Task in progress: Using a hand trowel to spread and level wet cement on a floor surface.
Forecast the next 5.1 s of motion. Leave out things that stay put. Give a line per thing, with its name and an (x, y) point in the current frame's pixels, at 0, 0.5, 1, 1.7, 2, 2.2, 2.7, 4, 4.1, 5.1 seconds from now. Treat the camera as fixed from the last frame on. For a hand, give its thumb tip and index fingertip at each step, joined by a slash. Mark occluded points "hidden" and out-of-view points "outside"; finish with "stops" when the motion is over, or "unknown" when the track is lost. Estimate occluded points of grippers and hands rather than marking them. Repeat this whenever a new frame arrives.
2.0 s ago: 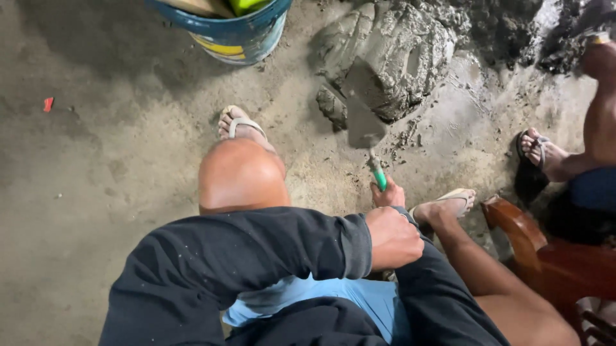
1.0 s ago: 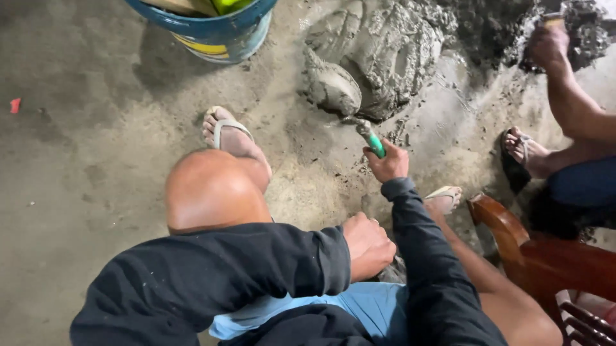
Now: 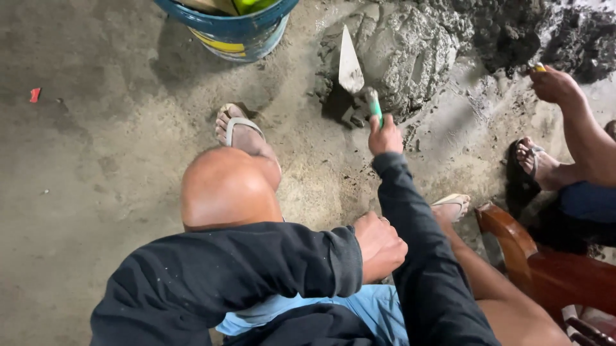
green-handled metal trowel: (360, 86) (346, 113) (332, 89) (380, 98) (416, 90) (419, 101) (379, 108) (355, 120) (356, 127) (380, 132)
left hand: (389, 248)/(383, 255) (393, 254)/(388, 258) (381, 243)/(377, 246) (389, 256)/(399, 244) (386, 246)/(397, 234) (386, 247)/(396, 236) (395, 251)/(397, 245) (389, 245)/(383, 249) (388, 251)/(384, 252) (384, 244)/(370, 250)
right hand: (375, 116)/(378, 127) (359, 145)/(364, 145) (337, 116)/(344, 122) (391, 132)/(386, 147) (415, 113)/(400, 129) (418, 126)/(405, 143) (393, 128)/(397, 140) (371, 147)/(382, 154) (374, 154)/(380, 163) (397, 152)/(411, 160)

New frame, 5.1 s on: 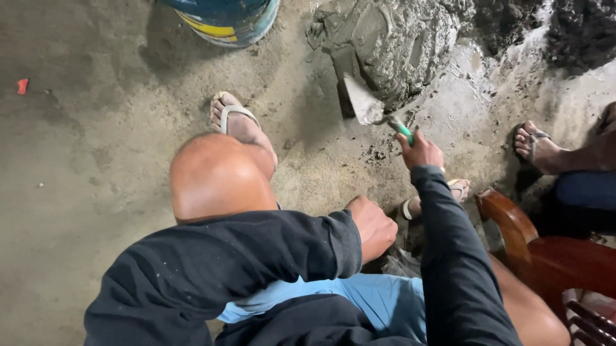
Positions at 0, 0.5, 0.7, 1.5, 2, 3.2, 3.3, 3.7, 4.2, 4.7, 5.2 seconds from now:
green-handled metal trowel: (379, 116) (369, 149) (366, 147) (356, 126) (391, 125) (329, 149) (347, 130) (374, 191) (400, 168) (384, 176) (402, 161)
left hand: (383, 230)/(369, 236) (386, 237)/(381, 233) (381, 237)/(383, 226) (386, 238)/(384, 228) (386, 252)/(378, 254) (371, 241)/(357, 247) (370, 241)/(355, 246) (388, 245)/(372, 248) (387, 236)/(377, 239) (378, 237)/(383, 229) (375, 240)/(379, 232)
right hand: (397, 137)/(411, 145) (391, 166)/(405, 170) (385, 162)/(400, 167) (377, 145)/(385, 159) (395, 146)/(398, 162) (347, 175)/(359, 177) (358, 154)/(368, 161) (394, 203)/(408, 209) (391, 185)/(396, 197) (361, 190)/(365, 194) (382, 175)/(384, 179)

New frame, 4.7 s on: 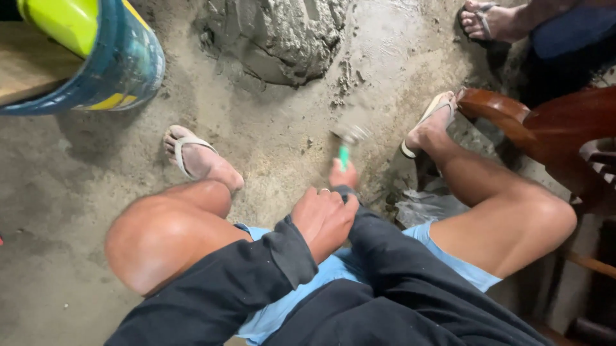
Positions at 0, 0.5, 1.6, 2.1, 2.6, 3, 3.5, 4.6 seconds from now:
green-handled metal trowel: (349, 135) (359, 111) (357, 100) (305, 54) (323, 79) (310, 112) (273, 24) (326, 75)
left hand: (343, 209)/(348, 197) (342, 213)/(347, 201) (337, 211)/(346, 199) (325, 205)/(324, 197) (325, 220)/(321, 216) (318, 223)/(318, 216) (331, 228)/(333, 216) (351, 199)/(342, 211)
right hand: (335, 159)/(341, 160) (347, 135)/(351, 137) (330, 129)/(344, 120) (270, 73)/(291, 71) (288, 118)/(309, 105) (279, 132)/(284, 133) (243, 66)/(260, 63) (342, 105)/(358, 113)

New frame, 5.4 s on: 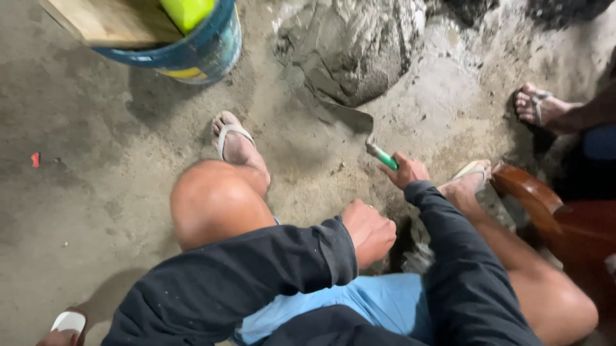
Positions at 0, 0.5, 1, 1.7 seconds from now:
green-handled metal trowel: (366, 134) (343, 123) (348, 106) (413, 67)
left hand: (385, 233)/(372, 240) (380, 222)/(369, 226) (380, 226)/(374, 221) (261, 181)/(271, 161)
right hand: (380, 168)/(394, 162) (360, 143)/(370, 144) (375, 134)/(385, 138) (427, 98)/(416, 121)

